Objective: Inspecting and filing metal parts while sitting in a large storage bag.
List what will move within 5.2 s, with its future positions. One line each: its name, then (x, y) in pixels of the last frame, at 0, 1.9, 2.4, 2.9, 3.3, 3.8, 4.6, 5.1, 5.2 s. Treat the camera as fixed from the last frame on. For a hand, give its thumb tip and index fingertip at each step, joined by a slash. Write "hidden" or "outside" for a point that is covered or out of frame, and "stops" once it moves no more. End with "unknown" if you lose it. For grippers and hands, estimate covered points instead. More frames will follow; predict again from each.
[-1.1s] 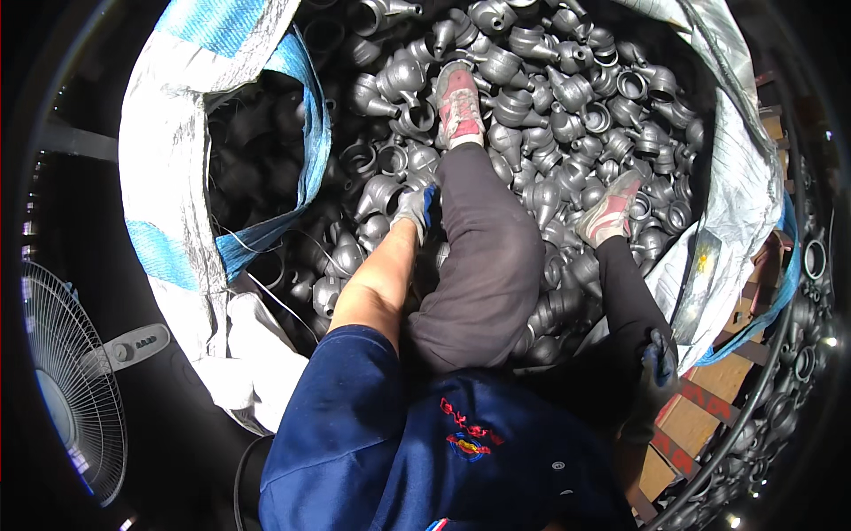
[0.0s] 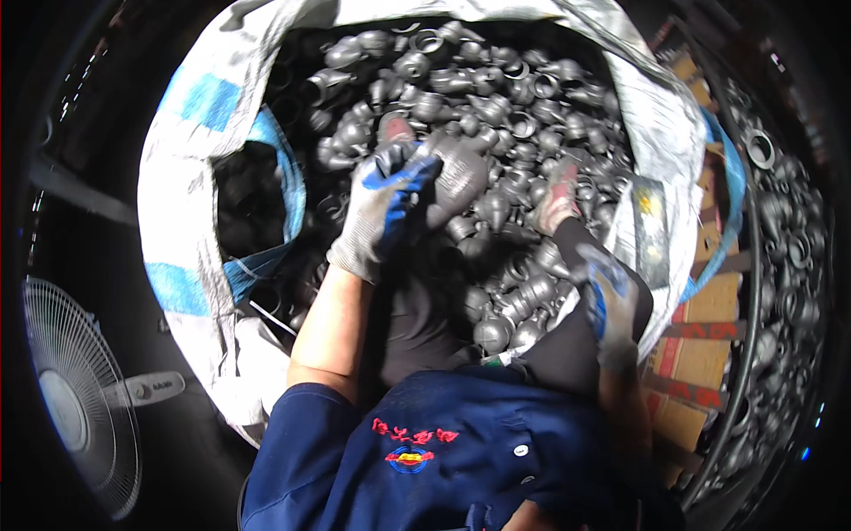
gray metal casting with spout: (452, 175) (523, 257) (519, 229) (519, 233) (521, 238) (517, 240) stops
thin metal file: hidden (573, 196) (568, 259) (584, 263) (572, 244) (557, 250) (552, 241) stops
left hand: (431, 164)/(430, 164) (536, 250)/(546, 227) (498, 204)/(519, 193) (490, 209)/(524, 205) (488, 202)/(539, 213) (483, 206)/(529, 213) (493, 217)/(537, 225) (487, 213)/(530, 219) (484, 211)/(529, 217)
right hand: (595, 267)/(588, 251) (552, 230)/(549, 202) (544, 286)/(544, 264) (550, 289)/(549, 262) (562, 283)/(559, 255) (566, 281)/(571, 251) (574, 273)/(575, 252) (568, 289)/(567, 264) (569, 290)/(567, 265)

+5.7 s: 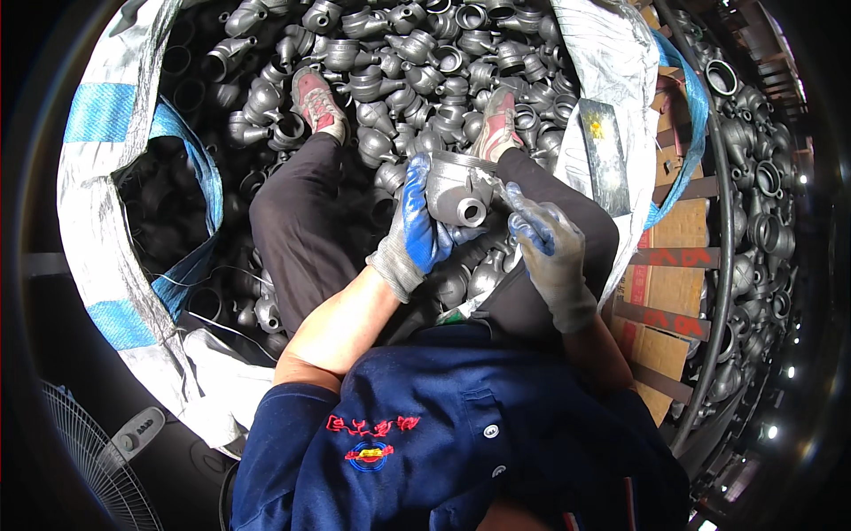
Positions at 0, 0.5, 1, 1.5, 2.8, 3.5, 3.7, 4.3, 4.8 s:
thin metal file: (501, 192) (502, 194) (500, 194) (498, 193) (500, 196) (495, 194) (497, 195) (500, 201) (537, 158)
right hand: (522, 226)/(520, 199) (528, 229)/(522, 203) (520, 229)/(517, 202) (527, 225)/(521, 200) (521, 230)/(522, 207) (521, 230)/(518, 204) (529, 234)/(524, 210) (533, 235)/(525, 209) (522, 217)/(536, 165)

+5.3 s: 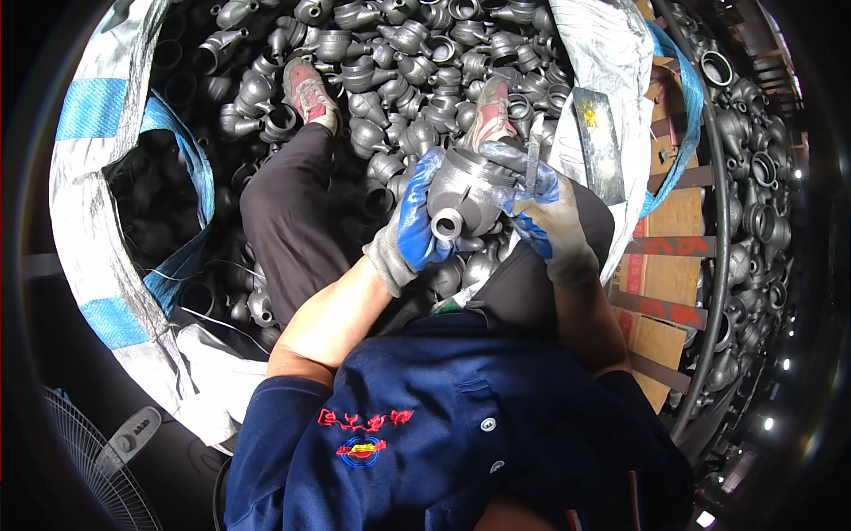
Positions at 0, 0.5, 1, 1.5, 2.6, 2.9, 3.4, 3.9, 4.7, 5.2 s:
gray metal casting with spout: (464, 194) (466, 197) (465, 195) (466, 195) (462, 194) (464, 194) (466, 198) (468, 190) (458, 190) (461, 161)
thin metal file: (535, 153) (513, 166) (540, 169) (515, 166) (488, 182) (489, 184) (496, 183) (547, 189) hidden hidden
left hand: (480, 238)/(478, 162) (442, 158)/(472, 156) (435, 150)/(481, 153) (430, 154)/(470, 154) (465, 214)/(474, 167) (484, 243)/(479, 174) (440, 156)/(484, 166) (434, 156)/(474, 158) (471, 223)/(487, 211) (474, 176)/(491, 165)
right hand: (505, 202)/(497, 154) (483, 203)/(476, 162) (508, 198)/(490, 157) (494, 200)/(498, 150) (509, 207)/(506, 164) (513, 212)/(507, 168) (516, 206)/(504, 161) (518, 217)/(522, 188) (481, 222)/(488, 198) (494, 207)/(510, 149)

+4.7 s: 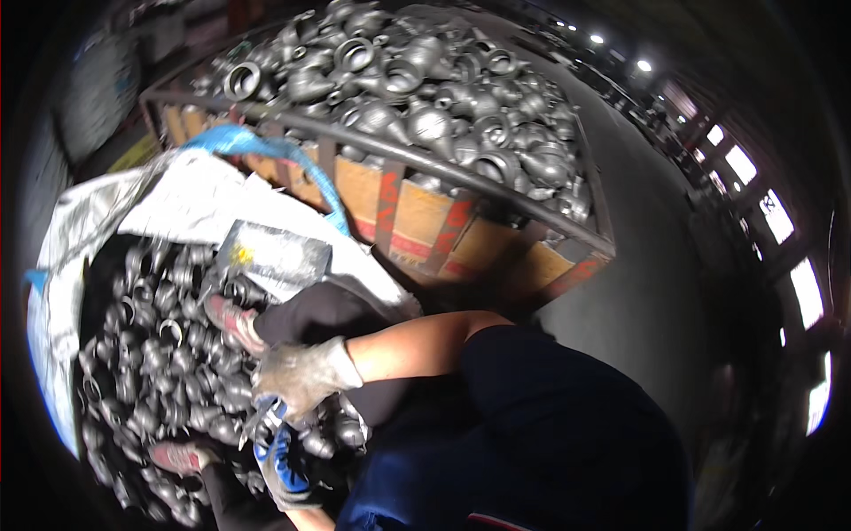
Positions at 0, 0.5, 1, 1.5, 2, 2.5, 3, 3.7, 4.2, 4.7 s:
gray metal casting with spout: (262, 421) (247, 397) (250, 396) (242, 404) (249, 395) (248, 392) (245, 401) (282, 396) (270, 391) (277, 381)
thin metal file: hidden hidden (265, 392) (269, 404) (274, 404) (271, 400) (272, 403) (276, 356) (265, 354) (273, 340)
left hand: (291, 421)/(287, 401) (261, 392)/(258, 371) (280, 428)/(274, 416) (283, 435)/(271, 414) (281, 422)/(269, 406) (286, 426)/(275, 407) (272, 422)/(260, 407) (270, 397)/(272, 390) (275, 410)/(271, 403) (271, 398)/(277, 391)
right hand: (290, 416)/(276, 398) (274, 413)/(236, 374) (315, 396)/(280, 387) (306, 404)/(275, 399) (316, 402)/(288, 400) (311, 404)/(283, 400) (311, 403)/(283, 398) (303, 380)/(284, 366) (289, 386)/(268, 370) (298, 375)/(279, 360)

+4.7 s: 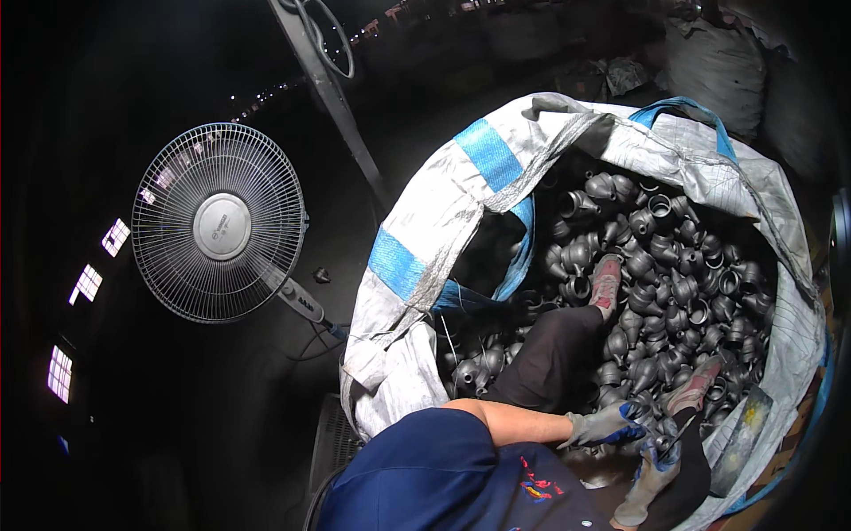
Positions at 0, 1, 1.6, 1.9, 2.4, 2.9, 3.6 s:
gray metal casting with spout: (653, 425) (643, 440) (648, 423) (650, 430) (649, 426) (644, 424) (618, 413)
thin metal file: (682, 430) hidden (698, 441) (690, 454) (702, 450) (687, 451) hidden
left hand: (646, 417)/(649, 425) (602, 449)/(645, 425) (625, 416)/(635, 397) (648, 411)/(663, 418) (634, 405)/(647, 392) (627, 385)/(637, 389) (622, 403)/(624, 401)
right hand: (648, 444)/(664, 430) (633, 445)/(647, 440) (660, 444)/(674, 431) (664, 444)/(678, 433) (670, 445)/(679, 434) (669, 445)/(669, 439) (636, 431)/(646, 428)

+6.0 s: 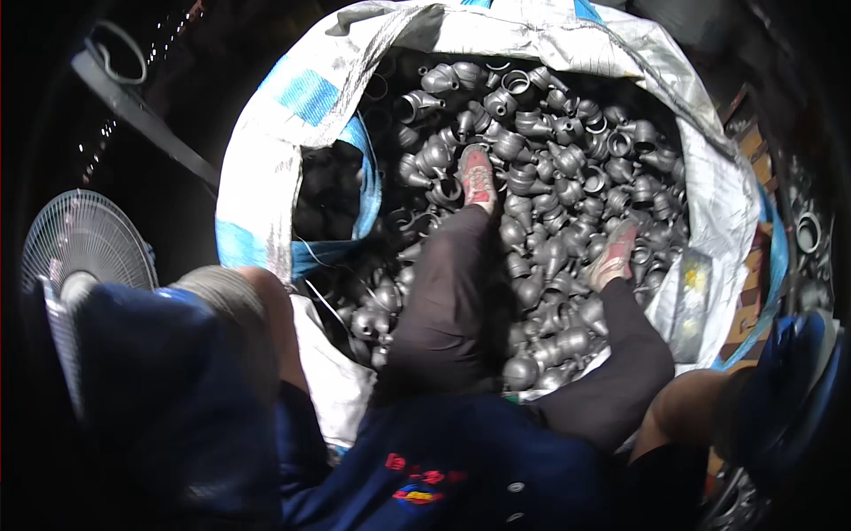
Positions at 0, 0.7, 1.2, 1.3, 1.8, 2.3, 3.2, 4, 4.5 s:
gray metal casting with spout: hidden hidden hidden hidden hidden (412, 225) (582, 286) stops
thin metal file: hidden hidden (640, 253) (611, 288) hidden hidden (648, 291) (639, 287) (649, 300)
left hand: (260, 191)/(250, 109) (370, 188)/(360, 147) (409, 188)/(397, 165) (427, 241)/(407, 224) (445, 264)/(425, 248) (391, 237)/(413, 229) (545, 281)/(554, 270) (556, 275)/(557, 269) (538, 256)/(553, 266)

